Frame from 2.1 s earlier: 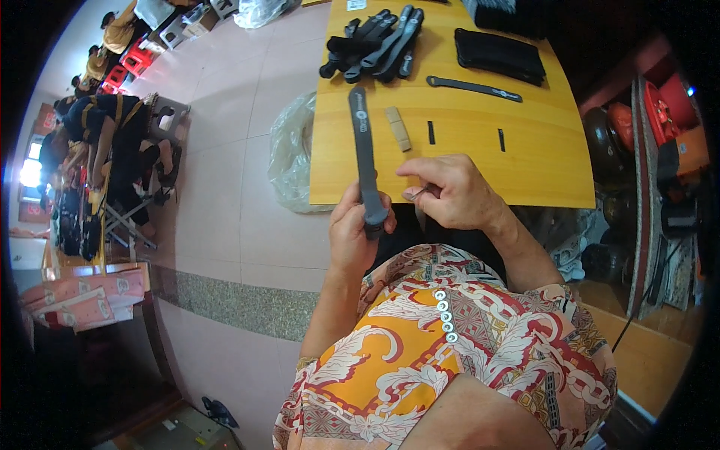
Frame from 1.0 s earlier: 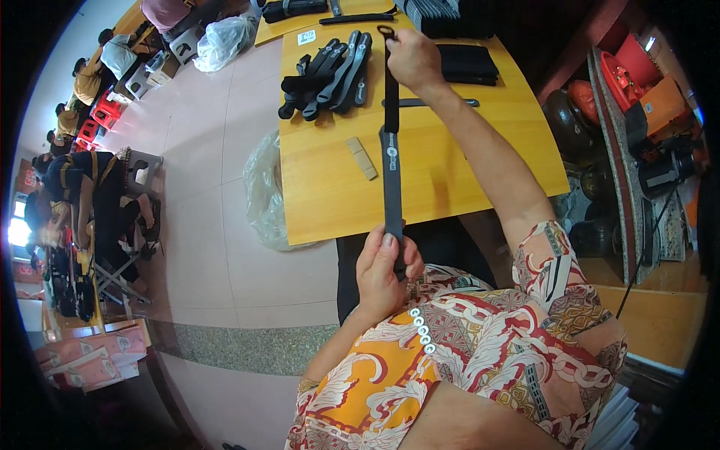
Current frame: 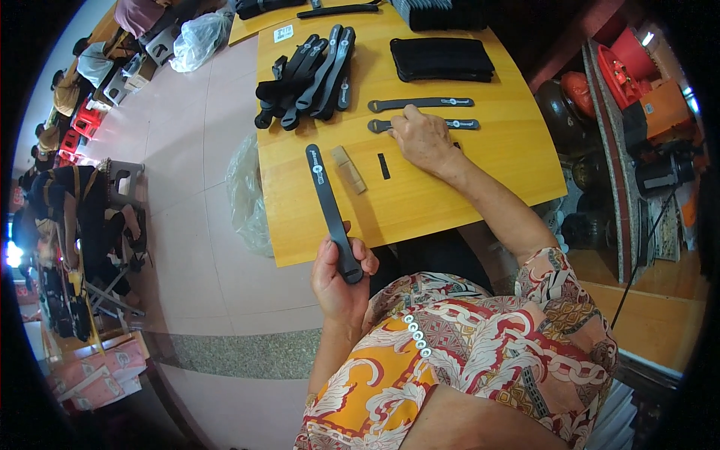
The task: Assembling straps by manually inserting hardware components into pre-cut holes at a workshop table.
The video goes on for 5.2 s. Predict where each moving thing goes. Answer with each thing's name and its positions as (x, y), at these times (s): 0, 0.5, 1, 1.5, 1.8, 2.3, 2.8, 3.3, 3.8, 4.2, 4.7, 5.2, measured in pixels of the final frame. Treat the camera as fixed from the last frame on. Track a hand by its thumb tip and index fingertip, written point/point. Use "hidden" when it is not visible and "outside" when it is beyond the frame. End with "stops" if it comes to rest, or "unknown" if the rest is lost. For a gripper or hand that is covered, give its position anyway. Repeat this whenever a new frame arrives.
stack of grey straps: (332, 214) (337, 204) (348, 213) (348, 218) (351, 219) (352, 214) (356, 206) (358, 212) (353, 212) (367, 207) stops
grey strap with white logo: (424, 125) (424, 110) (418, 115) stops
small metal pick tool: hidden hidden (376, 251) (370, 269) (372, 268) (376, 272) (380, 270) (378, 257) (373, 267) (377, 272) stops
left hand: (326, 242)/(346, 224) (327, 231)/(352, 211) (334, 235)/(359, 224) (334, 244)/(358, 227) (338, 243)/(361, 228) (356, 245)/(364, 233) (363, 243)/(361, 229) (343, 238)/(362, 225) (345, 240)/(360, 226) (361, 244)/(366, 230) (365, 243)/(366, 233) (367, 245)/(368, 232)
right hand: (398, 130)/(403, 128) (412, 101)/(417, 99) (387, 250)/(380, 244) (384, 269)/(374, 261) (386, 268)/(376, 259) (388, 273)/(385, 270) (385, 273)/(385, 267) (382, 262)/(380, 261) (387, 266)/(380, 262) (390, 272)/(384, 271) (392, 272)/(387, 270) (390, 271)/(390, 273)

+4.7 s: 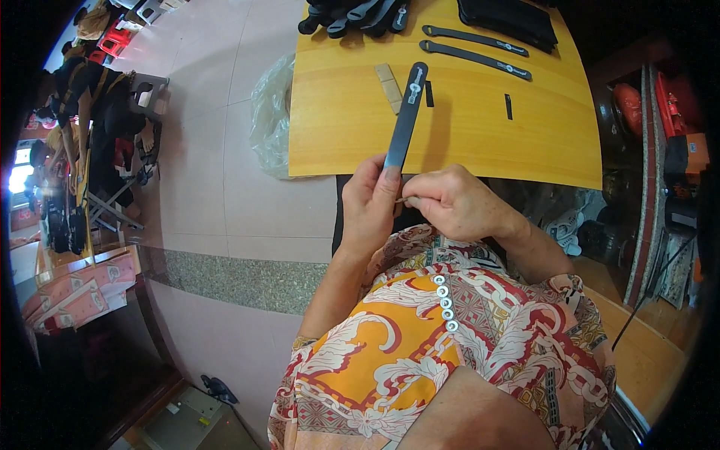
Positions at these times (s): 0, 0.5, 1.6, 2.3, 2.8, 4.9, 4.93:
stack of grey straps: (403, 135) (409, 133) (400, 129) (398, 145) (410, 153) (412, 158) (414, 158)
small metal pick tool: (402, 200) (405, 203) hidden hidden hidden (401, 222) (402, 222)
left hand: (396, 167)/(398, 158) (398, 169)/(401, 158) (395, 169)/(396, 158) (388, 153)/(405, 158) (408, 167)/(418, 180) stops
right hand: (418, 206)/(412, 203) (416, 205)/(415, 207) (407, 210)/(402, 214) (412, 204)/(411, 205) (422, 223)/(427, 219) (407, 234)/(419, 234) (408, 234)/(420, 235)

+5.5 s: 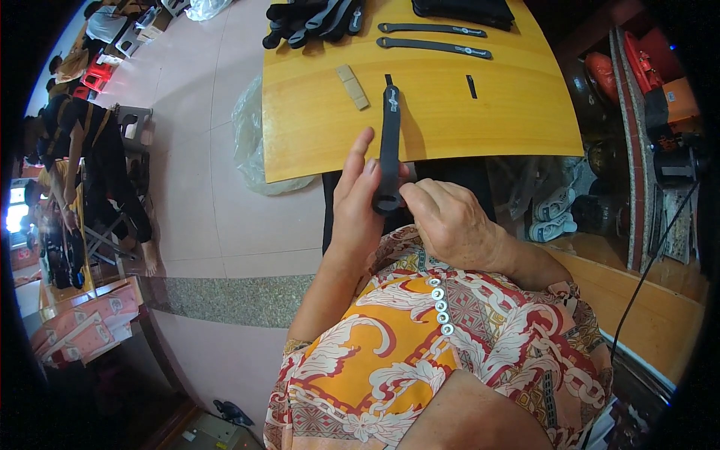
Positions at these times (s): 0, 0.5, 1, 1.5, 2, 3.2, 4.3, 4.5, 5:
stack of grey straps: (389, 148) (373, 142) (375, 144) (379, 145) (391, 145) (380, 140) (380, 155) (382, 147) (394, 155)
small metal pick tool: hidden hidden (385, 196) (388, 201) (405, 200) (387, 180) (394, 138) (403, 160) hidden
left hand: (375, 163)/(376, 134) (341, 196)/(369, 147) (347, 200)/(365, 148) (366, 209)/(369, 154) (413, 218)/(396, 160) (381, 200)/(359, 157) (380, 189)/(381, 165) (386, 171)/(393, 153) (406, 175)/(409, 156)
right hand: (415, 211)/(410, 196) (412, 205)/(392, 191) (402, 201)/(384, 175) (399, 204)/(381, 181) (414, 187)/(403, 192) (398, 172)/(387, 175) (407, 137)/(395, 126) (406, 161)/(396, 142) (387, 158)/(385, 154)

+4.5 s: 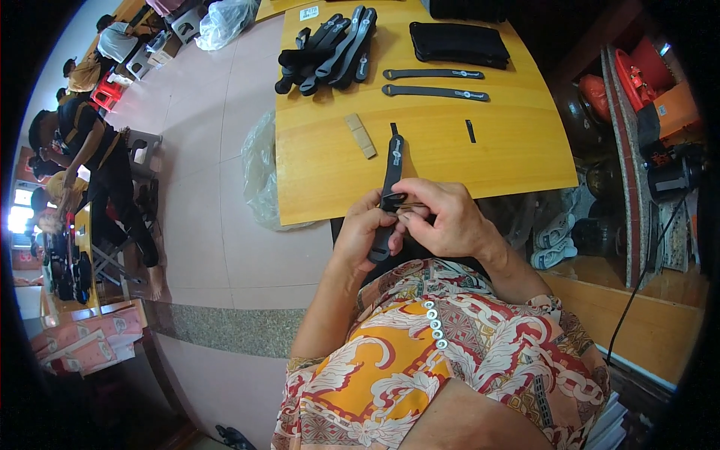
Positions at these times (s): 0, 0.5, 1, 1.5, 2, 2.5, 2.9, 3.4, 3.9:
stack of grey straps: (389, 193) (400, 200) (417, 204) (343, 206) (335, 193) (340, 196) stops
grey strap with white logo: (394, 180) (397, 180) (442, 117) (458, 116) (472, 115) stops
small metal pick tool: (409, 207) hidden hidden hidden hidden (371, 232) (365, 247) stops
left hand: (393, 216)/(399, 198) (411, 218)/(414, 201) (418, 238)/(424, 211) (345, 231)/(357, 211) (325, 211)/(346, 189) (329, 209)/(345, 197) (332, 214)/(347, 195) (341, 214)/(347, 196) (342, 213)/(347, 195)
right hand: (412, 208)/(403, 191) (395, 204)/(392, 200) (452, 72)/(458, 74) (514, 80)/(516, 84) (444, 116)/(447, 112) (385, 236)/(379, 227) (377, 249)/(368, 242) stops

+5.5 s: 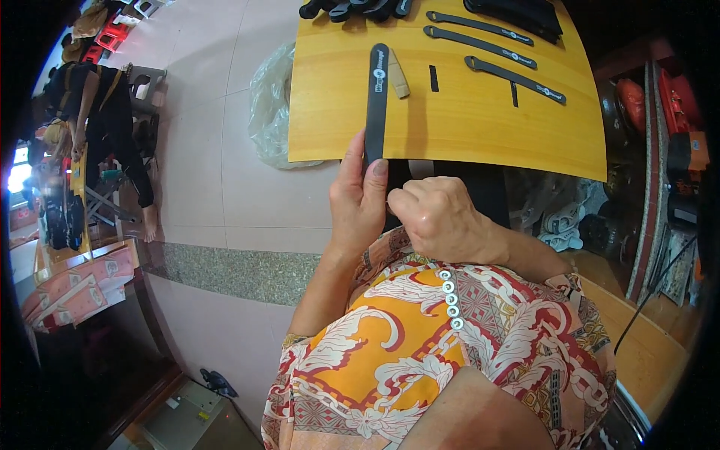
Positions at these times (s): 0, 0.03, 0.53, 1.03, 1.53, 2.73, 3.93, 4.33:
stack of grey straps: (376, 126) (376, 126) (384, 125) (358, 132) (363, 137) (381, 140) (376, 144) (356, 122)
grey strap with white logo: hidden hidden hidden hidden hidden hidden (376, 117) (362, 167)
left hand: (381, 162)/(366, 132) (379, 161)/(364, 131) (372, 155)/(377, 134) (362, 155)/(379, 150) (358, 157)/(381, 150) (379, 202)/(364, 167) (373, 195)/(359, 155) (367, 168)/(381, 147)
right hand: (404, 209)/(410, 209) (403, 208)/(410, 208) (403, 210)/(406, 206) (394, 223)/(400, 222) (398, 226)/(403, 224) (381, 206)/(388, 194) (375, 129)/(371, 121) (390, 167)/(373, 161)

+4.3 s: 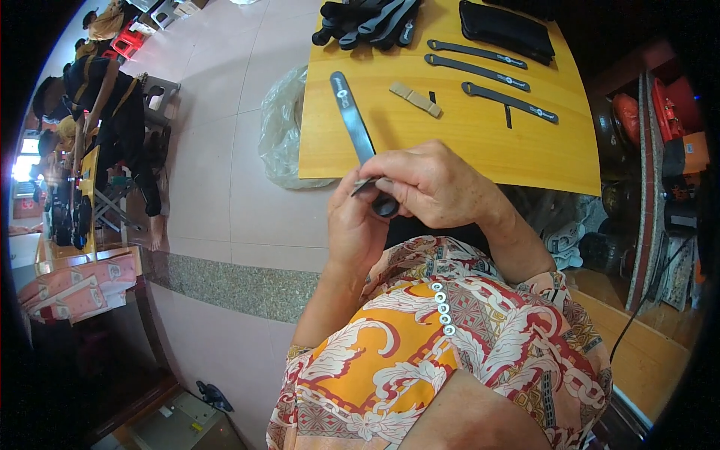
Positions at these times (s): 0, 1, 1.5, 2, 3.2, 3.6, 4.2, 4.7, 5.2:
stack of grey straps: (361, 143) (388, 160) (396, 176) (363, 151) (364, 150) (367, 150) (355, 139) (342, 140) (361, 149)
grey strap with white logo: (366, 183) (366, 84) (488, 115) (553, 144) (553, 134) (553, 132) (587, 99) (566, 89) (552, 86)
left hand: (370, 185)/(383, 166) (396, 196)/(406, 185) (380, 223)/(398, 206) (359, 187)/(374, 178) (359, 184)/(373, 173) (360, 182)/(376, 172) (349, 177)/(366, 164) (341, 181)/(357, 165) (353, 184)/(373, 169)
right hand: (390, 183)/(375, 177) (375, 77)/(379, 78) outside (533, 139)/(532, 137) (531, 132)/(536, 128) (535, 134)/(540, 131) (574, 96)/(579, 95) (548, 77)/(555, 66) (407, 199)/(406, 192)

